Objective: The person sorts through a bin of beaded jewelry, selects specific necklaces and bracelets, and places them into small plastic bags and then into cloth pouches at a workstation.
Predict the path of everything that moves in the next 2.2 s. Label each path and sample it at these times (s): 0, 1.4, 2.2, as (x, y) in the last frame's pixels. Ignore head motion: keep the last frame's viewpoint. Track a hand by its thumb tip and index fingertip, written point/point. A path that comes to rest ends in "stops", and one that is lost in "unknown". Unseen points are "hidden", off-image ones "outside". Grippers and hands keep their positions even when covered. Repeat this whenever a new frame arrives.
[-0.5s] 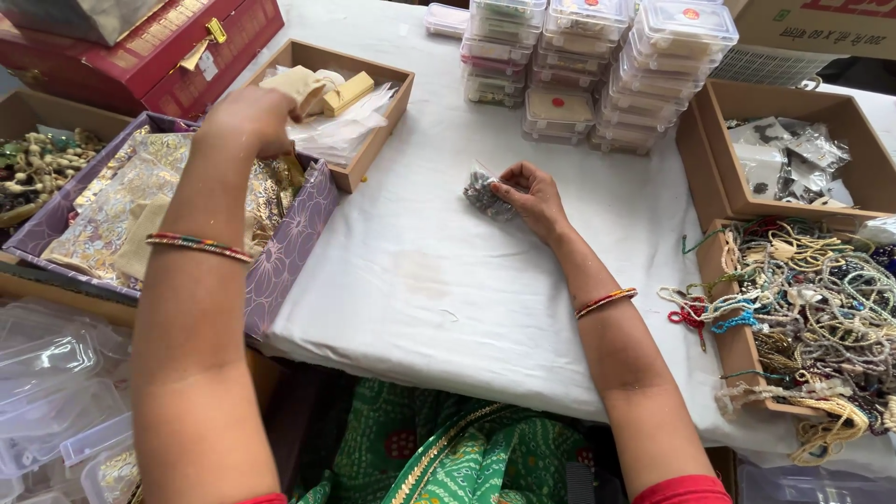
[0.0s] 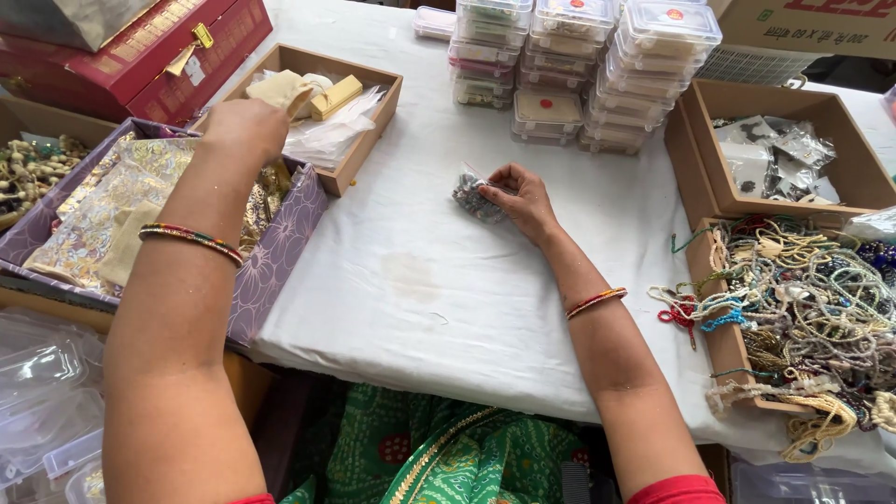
small clear plastic bag of grey beads: (476, 197) (499, 175) (475, 197)
left hand: (266, 146)/(265, 138) (459, 182)/(458, 178) (449, 151)/(448, 158)
right hand: (480, 188)/(488, 184) (507, 167)/(520, 167) (481, 185)/(490, 177)

